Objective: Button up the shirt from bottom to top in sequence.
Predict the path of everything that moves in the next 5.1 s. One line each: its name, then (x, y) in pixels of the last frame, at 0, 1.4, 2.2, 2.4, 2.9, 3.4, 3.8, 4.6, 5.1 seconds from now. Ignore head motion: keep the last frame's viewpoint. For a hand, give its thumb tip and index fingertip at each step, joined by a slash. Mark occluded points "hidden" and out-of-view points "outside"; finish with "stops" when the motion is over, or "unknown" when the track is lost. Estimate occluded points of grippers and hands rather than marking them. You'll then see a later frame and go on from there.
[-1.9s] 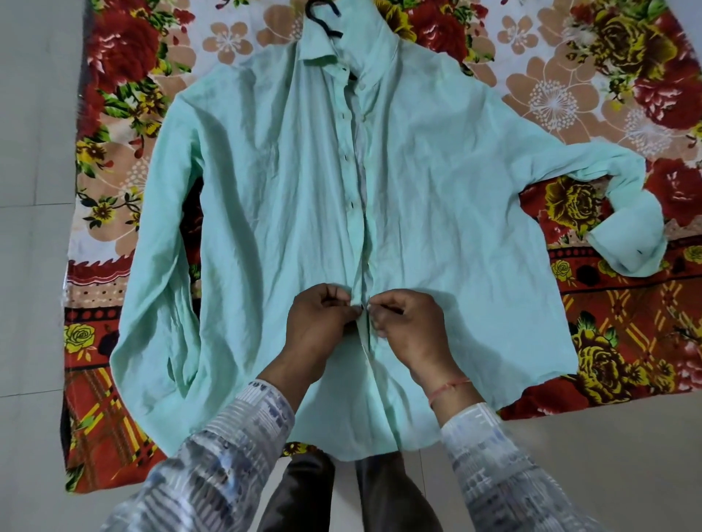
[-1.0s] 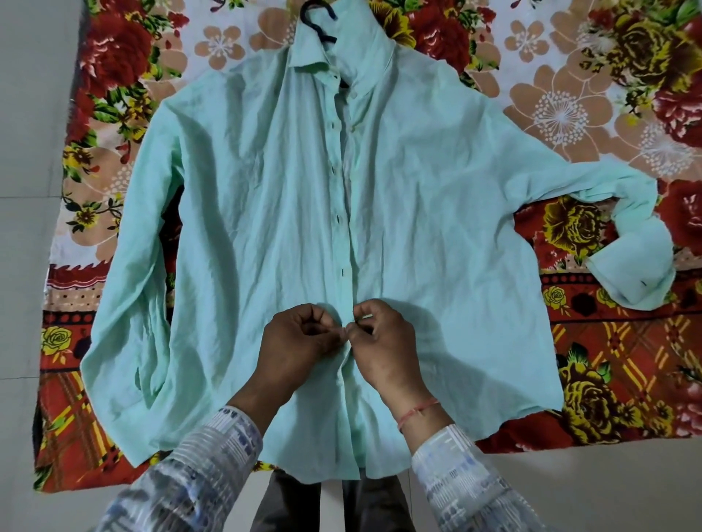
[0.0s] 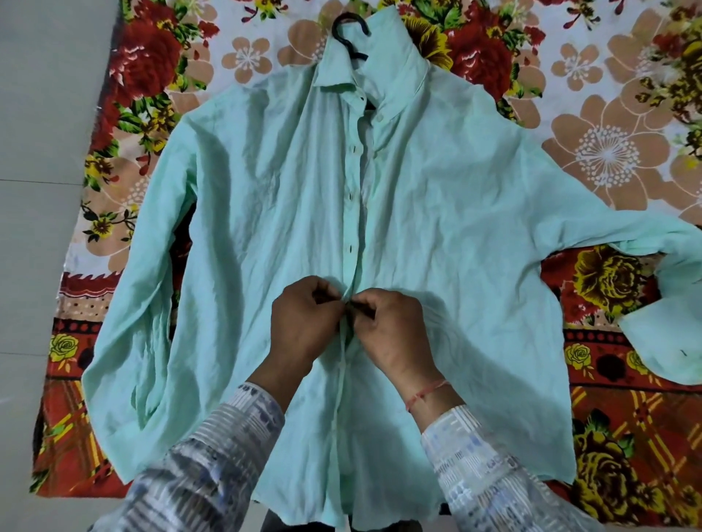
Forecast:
left hand: (337, 307)/(337, 301) (344, 311)/(334, 301) (335, 301)/(325, 297) (322, 275)/(317, 269) (343, 249)/(336, 243) (341, 253)/(330, 246) (340, 254)/(335, 250) (336, 253)/(338, 244) (362, 191)/(353, 190)
right hand: (356, 308)/(349, 306) (351, 301)/(349, 305) (359, 291)/(369, 288) (384, 269)/(378, 268) (370, 251)/(364, 240) (360, 251)/(358, 260) (364, 251)/(358, 246) (365, 245)/(363, 253) (377, 200)/(368, 195)

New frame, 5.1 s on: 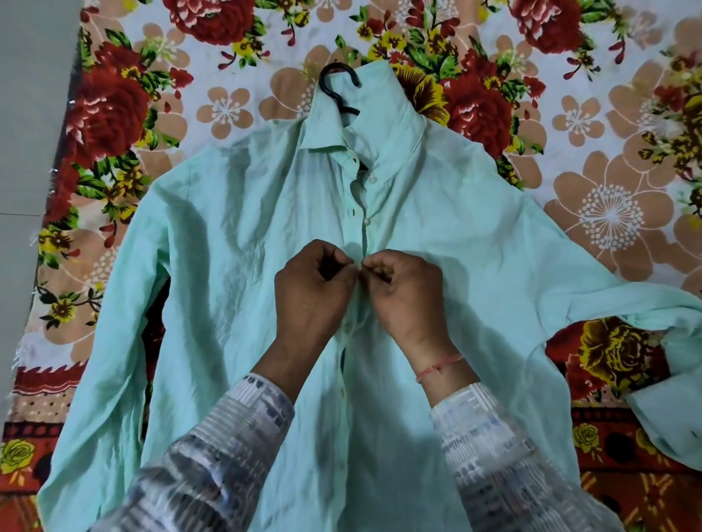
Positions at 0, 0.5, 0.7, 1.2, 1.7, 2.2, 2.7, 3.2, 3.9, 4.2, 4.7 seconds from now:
left hand: (356, 270)/(347, 270) (344, 272)/(338, 264) (332, 275)/(329, 261) (345, 261)/(336, 260) (354, 261)/(341, 259) (338, 277)/(329, 266) (331, 275)/(329, 264) (348, 272)/(339, 267) (358, 200)/(339, 206) (350, 207)/(344, 197) (338, 214)/(336, 202)
right hand: (372, 277)/(363, 270) (373, 272)/(368, 260) (369, 268)/(366, 258) (358, 278)/(358, 279) (374, 278)/(364, 277) (354, 266)/(353, 261) (354, 269)/(346, 267) (353, 263)/(358, 255) (382, 211)/(376, 206) (370, 227)/(366, 215) (363, 204)/(359, 200)

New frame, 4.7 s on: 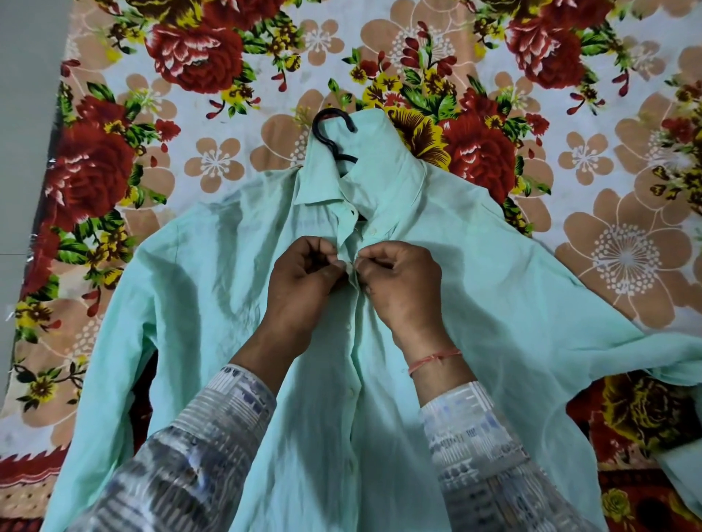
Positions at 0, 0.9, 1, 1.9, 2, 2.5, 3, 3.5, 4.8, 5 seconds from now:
left hand: (337, 270)/(335, 260) (355, 277)/(342, 273) (354, 275)/(343, 273) (350, 220)/(339, 221) (348, 223)/(334, 223) (343, 235)/(332, 230) (344, 227)/(324, 221) (339, 226)/(327, 222) (344, 225)/(330, 225) (344, 226)/(330, 226)
right hand: (363, 260)/(359, 256) (363, 261)/(369, 248) (364, 260)/(374, 249) (382, 223)/(380, 224) (391, 207)/(392, 211) (353, 215)/(348, 227) (353, 216)/(345, 221) (352, 223)/(349, 218) (359, 217)/(355, 223) (359, 217)/(355, 224)

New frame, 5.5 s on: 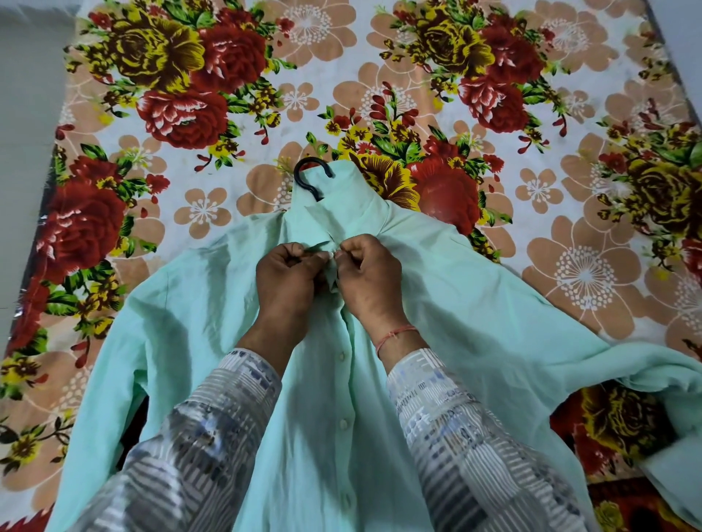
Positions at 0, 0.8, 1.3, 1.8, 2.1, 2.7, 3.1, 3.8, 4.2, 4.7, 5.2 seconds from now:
mint green button-up shirt: (346, 461) (345, 493) (345, 493) (407, 451) (410, 470) (398, 479) (431, 501) (450, 517) (455, 520) (466, 527) (473, 526)
left hand: (326, 262)/(307, 263) (368, 289)/(358, 279) (584, 387)/(579, 372) outside outside/(680, 472) (667, 474)/(657, 477) outside/(700, 493) outside/(701, 484) outside outside outside
right hand: (342, 253)/(343, 250) (394, 270)/(396, 261) (621, 373)/(619, 356) outside outside outside/(699, 494) outside outside outside outside outside

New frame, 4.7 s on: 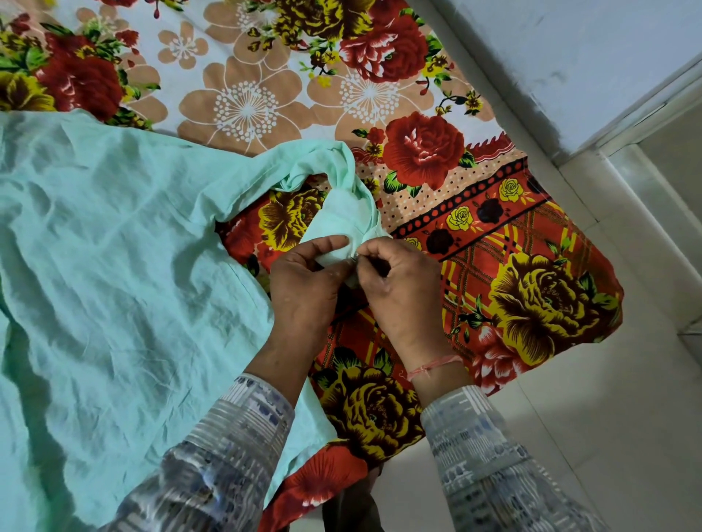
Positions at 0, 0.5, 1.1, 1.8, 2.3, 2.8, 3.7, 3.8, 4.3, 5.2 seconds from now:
mint green button-up shirt: (66, 360) (72, 356) (77, 352) (67, 352) (63, 352) (56, 351) (43, 401) (50, 405) (28, 396) (28, 396)
left hand: (352, 264)/(345, 245) (355, 262)/(352, 246) (345, 259)/(346, 243) (352, 259)/(349, 249) (348, 265)/(349, 254) (347, 257)/(323, 230) (303, 304)/(278, 277) (277, 302)/(254, 276) outside outside
right hand: (364, 255)/(360, 254) (368, 259)/(365, 252) (369, 262)/(367, 255) (365, 259)/(355, 248) (357, 260)/(371, 251) (372, 234)/(378, 232) (358, 285)/(355, 278) (354, 286)/(353, 277) outside outside

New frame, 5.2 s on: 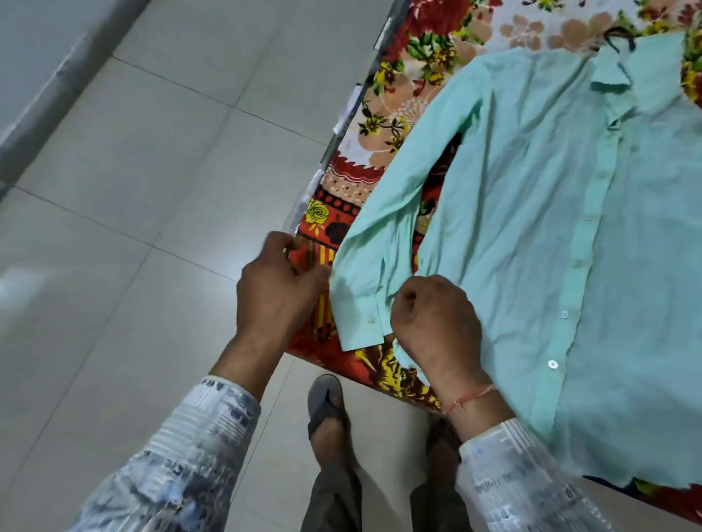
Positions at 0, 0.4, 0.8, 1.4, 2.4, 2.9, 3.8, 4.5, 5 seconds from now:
left hand: (330, 268)/(302, 246) (310, 285)/(299, 252) (321, 299)/(299, 308) (314, 289)/(291, 282) (329, 303)/(301, 262) (340, 299)/(307, 268) (328, 288)/(316, 260) (336, 309)/(334, 286) (339, 302)/(320, 282)
right hand: (408, 292)/(404, 303) (381, 307)/(379, 303) (365, 286)/(364, 273) (340, 290)/(332, 273) (348, 302)/(349, 280) (348, 300)/(352, 282) (346, 297)/(343, 287) (353, 304)/(351, 305) (361, 293)/(354, 286)

